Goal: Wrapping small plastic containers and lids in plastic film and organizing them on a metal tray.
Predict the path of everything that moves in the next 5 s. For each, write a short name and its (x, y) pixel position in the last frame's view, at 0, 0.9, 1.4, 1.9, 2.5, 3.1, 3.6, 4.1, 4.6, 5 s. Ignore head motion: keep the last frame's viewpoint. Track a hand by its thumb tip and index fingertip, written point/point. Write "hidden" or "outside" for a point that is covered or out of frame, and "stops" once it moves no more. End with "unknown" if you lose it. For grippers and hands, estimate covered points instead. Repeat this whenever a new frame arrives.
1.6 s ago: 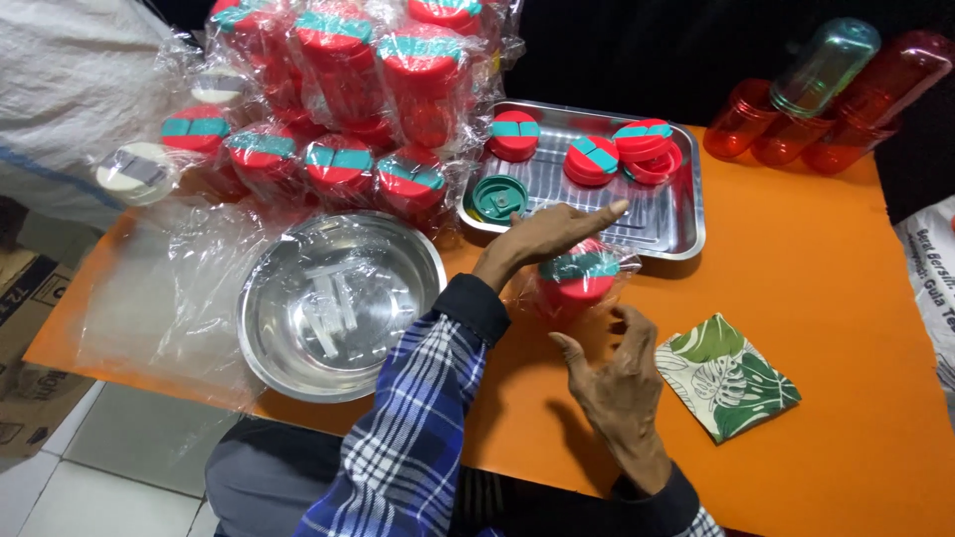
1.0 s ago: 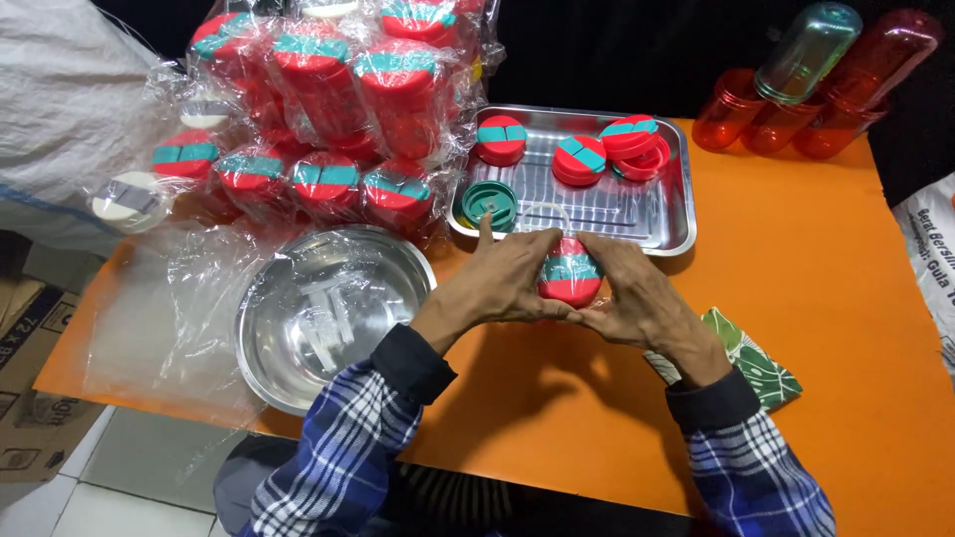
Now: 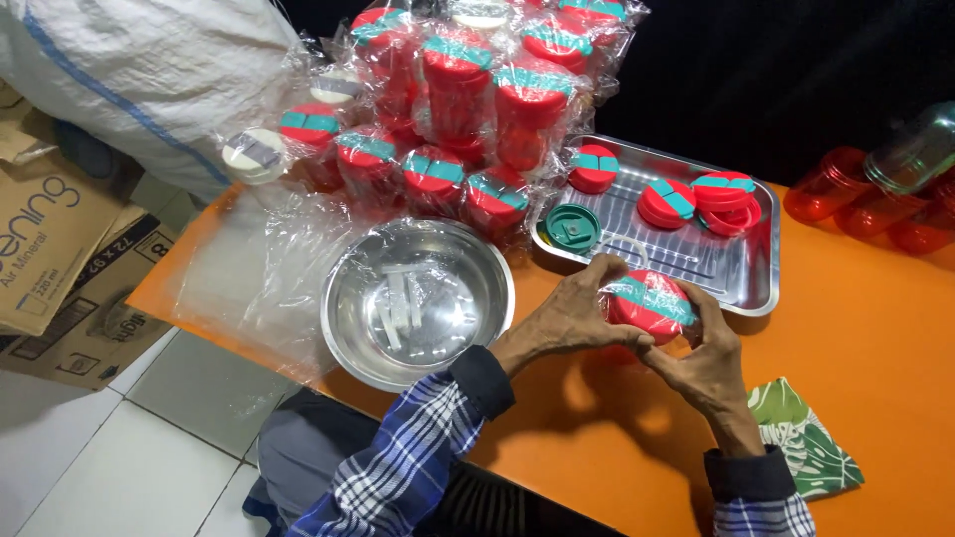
plastic-wrapped red container with red and teal lid: (645, 312) (450, 171) (351, 118) (340, 98) (355, 91) (357, 89) (373, 102) stops
left hand: (648, 343)/(627, 268) (472, 209)/(410, 119) (390, 132)/(318, 77) (381, 119)/(306, 55) (389, 107)/(324, 45) (401, 131)/(297, 40) (396, 130)/(285, 42) (457, 173)/(426, 125) (642, 253)/(665, 240) (761, 257)/(784, 224)
right hand: (627, 341)/(675, 283) (427, 202)/(470, 123) (372, 84)/(383, 69) (336, 24)/(391, 75) (338, 73)/(370, 50) (338, 76)/(368, 44) (349, 84)/(366, 35) (453, 160)/(456, 152) (646, 246)/(654, 246) (825, 215)/(840, 210)

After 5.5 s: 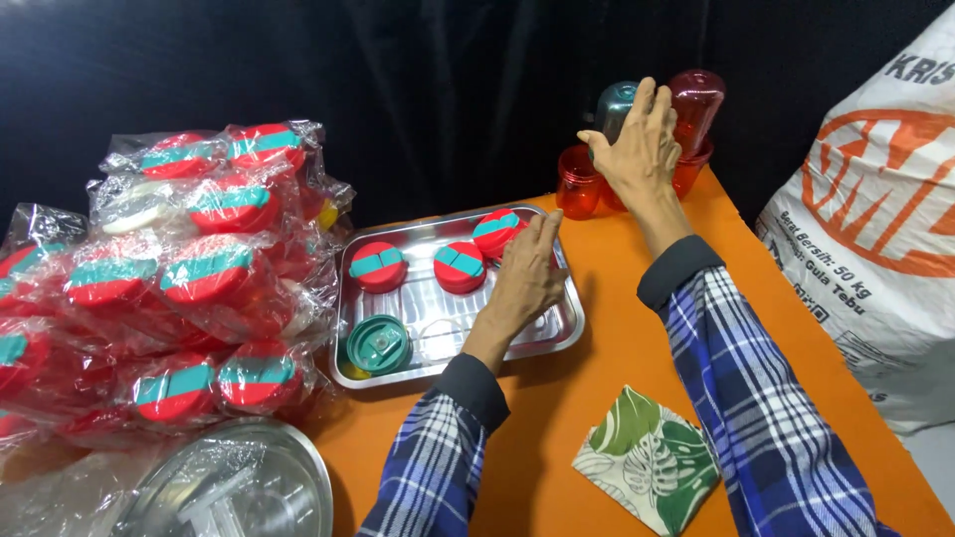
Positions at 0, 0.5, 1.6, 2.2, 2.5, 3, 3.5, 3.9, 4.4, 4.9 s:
translucent green container: (616, 112) (612, 113) (447, 382) (406, 397) (415, 399) (382, 398) (391, 414) (393, 408) (399, 417) (386, 429)
green and white leaf-print cloth: (648, 459) (648, 459) (648, 459) (558, 435) (473, 421) (399, 440) (411, 443) (438, 420) (436, 433) (425, 442)
left hand: (551, 271)/(557, 212) (559, 282)/(555, 230) (476, 393)/(417, 330) (378, 391)/(397, 355) (385, 392)/(410, 355) (370, 405)/(378, 362) (370, 398)/(411, 370) (364, 401)/(384, 366) (380, 397)/(385, 382) (355, 400)/(380, 380)
right hand: (581, 131)/(649, 80) (595, 124)/(639, 85) (491, 408)/(502, 324) (574, 454)/(560, 436) (485, 423)/(489, 418) (395, 507)/(400, 420) (393, 517)/(396, 441) (441, 433)/(451, 420) (412, 501)/(452, 483) (381, 516)/(399, 426)

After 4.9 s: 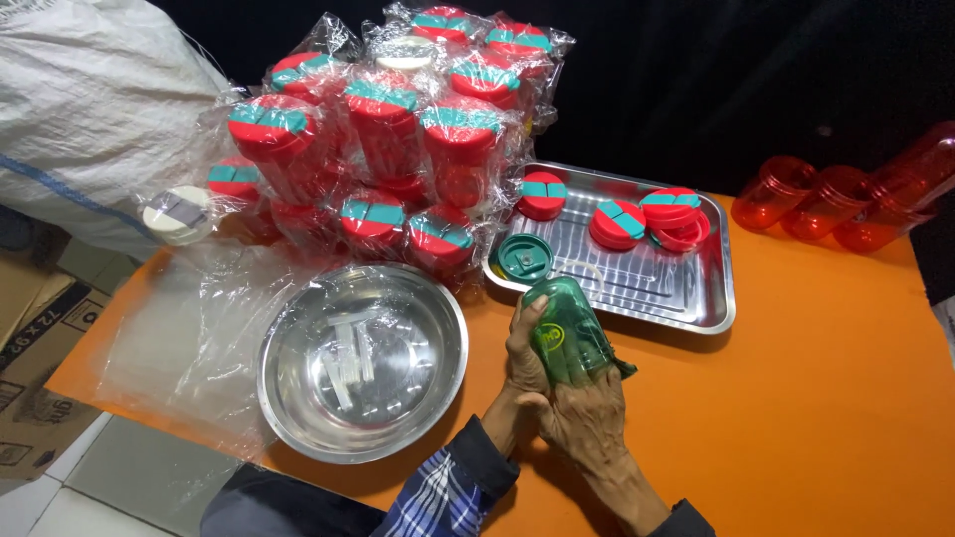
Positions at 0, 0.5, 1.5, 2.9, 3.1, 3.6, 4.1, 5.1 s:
translucent green container: (569, 330) (554, 321) (556, 328) (564, 313) (579, 285) (557, 344) (583, 332) (557, 329)
green and white leaf-print cloth: (585, 358) (578, 349) (574, 352) (671, 296) (579, 327) (612, 305) (632, 312) (610, 320)
left hand: (548, 294)/(561, 291) (518, 288)/(555, 290) (511, 295)/(534, 298) (546, 286)/(558, 276) (557, 297)/(576, 290) (545, 310)/(568, 298) (581, 313)/(594, 298) (550, 308)/(567, 301)
right hand: (519, 401)/(552, 338) (519, 398)/(543, 352) (530, 403)/(541, 335) (678, 329)/(677, 298) (567, 398)/(540, 343) (598, 356)/(585, 317) (611, 344)/(613, 311) (574, 378)/(598, 331)

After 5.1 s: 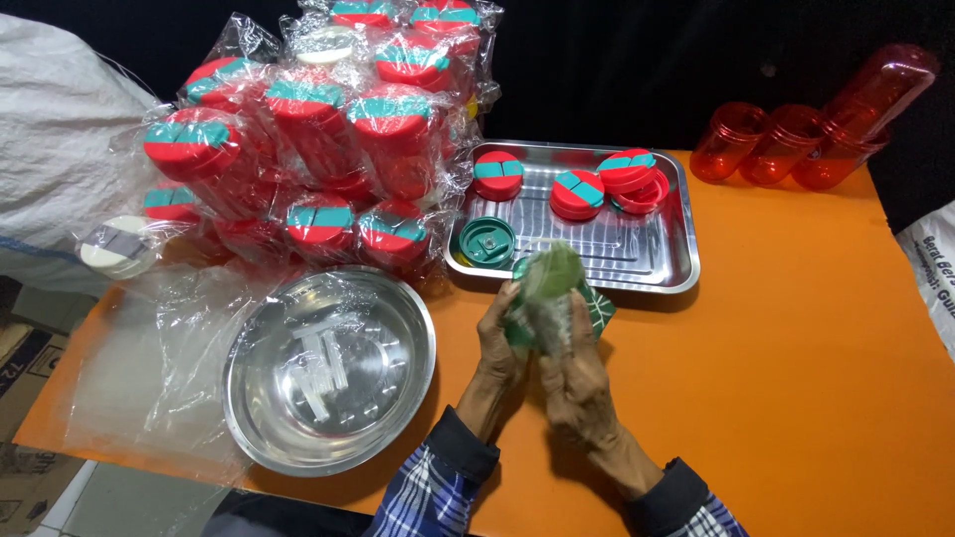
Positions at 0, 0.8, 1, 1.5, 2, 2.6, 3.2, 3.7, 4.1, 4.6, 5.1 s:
translucent green container: (521, 309) (537, 308) (533, 317) (544, 319) (547, 315) (574, 320) (562, 318) (568, 314) (574, 316) (607, 324) (627, 319)
green and white leaf-print cloth: (558, 295) (572, 286) (569, 273) (590, 260) (582, 256) (611, 263) (569, 365) (691, 372) (714, 365) stops
left hand: (510, 289)/(528, 279) (542, 299)/(543, 280) (525, 293)/(556, 283) (538, 299)/(555, 293) (554, 307)/(559, 282) (589, 345)/(582, 295) (563, 319)/(564, 287) (547, 306)/(568, 291) (554, 294)/(564, 287) (567, 292)/(589, 316) (534, 283)/(523, 270)
right hand: (538, 357)/(557, 306) (570, 350)/(581, 304) (559, 331)/(566, 291) (577, 325)/(590, 277) (573, 326)/(584, 278) (597, 312)/(612, 267) (589, 311)/(570, 355) (707, 341)/(731, 354) (600, 380)/(633, 292) (583, 357)/(649, 281) (602, 339)/(661, 275)

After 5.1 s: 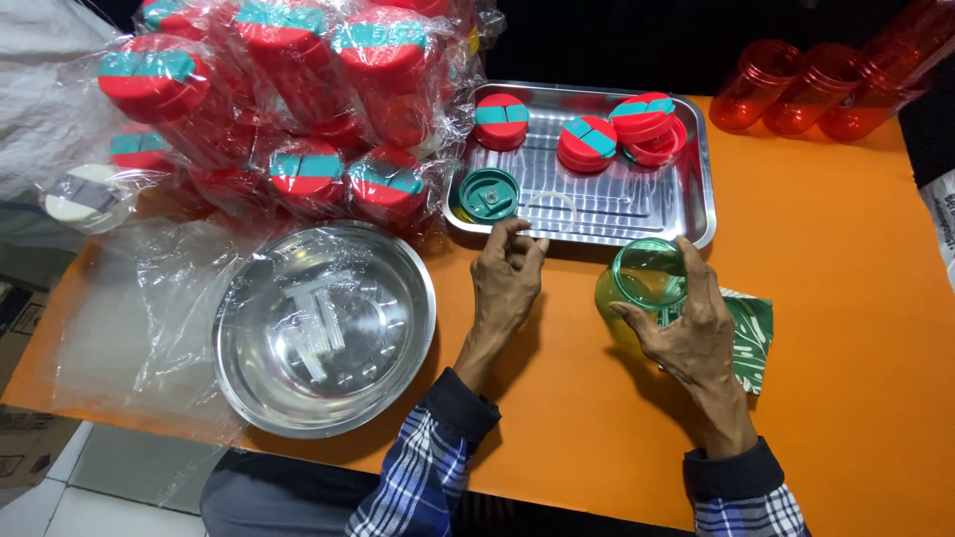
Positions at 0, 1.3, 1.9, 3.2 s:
green and white leaf-print cloth: (746, 337) (712, 325) (574, 369) (524, 256)
green lid with yellow flap: (488, 195) (540, 167) (517, 250) (520, 261)
left hand: (543, 242)/(530, 229) (580, 189)/(523, 144) (549, 268)/(506, 227) (499, 247)/(520, 237)
right hand: (615, 303)/(682, 235) (720, 376)/(712, 334) (608, 416)/(584, 378) (523, 298)/(547, 245)

